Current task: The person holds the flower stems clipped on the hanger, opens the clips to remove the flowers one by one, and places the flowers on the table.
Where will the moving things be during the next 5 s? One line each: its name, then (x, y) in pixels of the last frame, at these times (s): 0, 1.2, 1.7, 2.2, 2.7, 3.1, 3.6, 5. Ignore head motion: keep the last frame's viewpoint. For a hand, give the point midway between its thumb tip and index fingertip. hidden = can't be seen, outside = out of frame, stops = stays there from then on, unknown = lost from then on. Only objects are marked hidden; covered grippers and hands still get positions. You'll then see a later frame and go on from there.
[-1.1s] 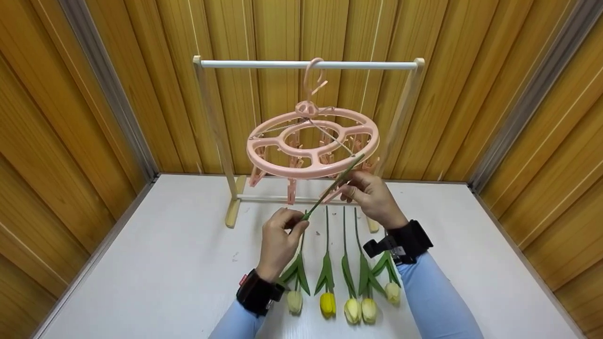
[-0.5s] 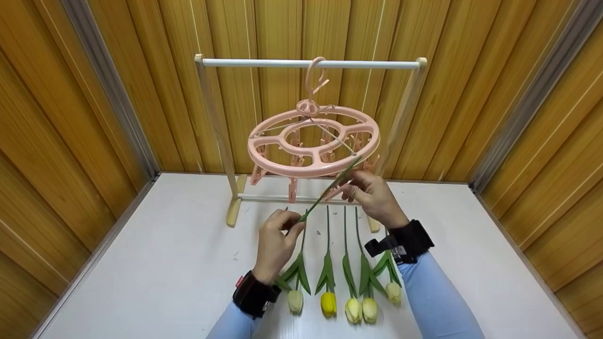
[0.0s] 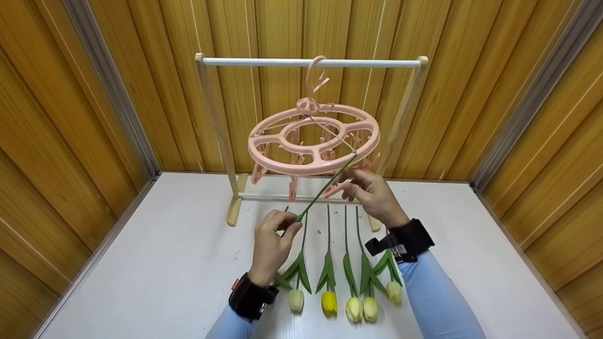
pale artificial tulip with green stem: (298, 219) (269, 211) (253, 208) (243, 208) (233, 208) (229, 209) (228, 212) (235, 236)
left hand: (306, 225) (277, 216) (262, 213) (251, 212) (240, 214) (236, 215) (234, 218) (240, 243)
right hand: (344, 185) (354, 178) (361, 183) (366, 193) (367, 204) (368, 213) (370, 220) (371, 225)

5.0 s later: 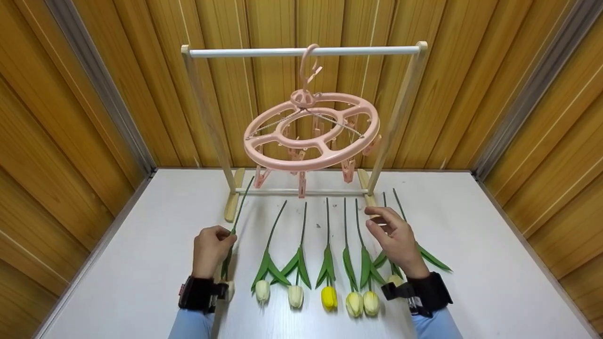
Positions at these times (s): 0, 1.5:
pale artificial tulip with green stem: (233, 234) (232, 249)
left hand: (238, 240) (232, 258)

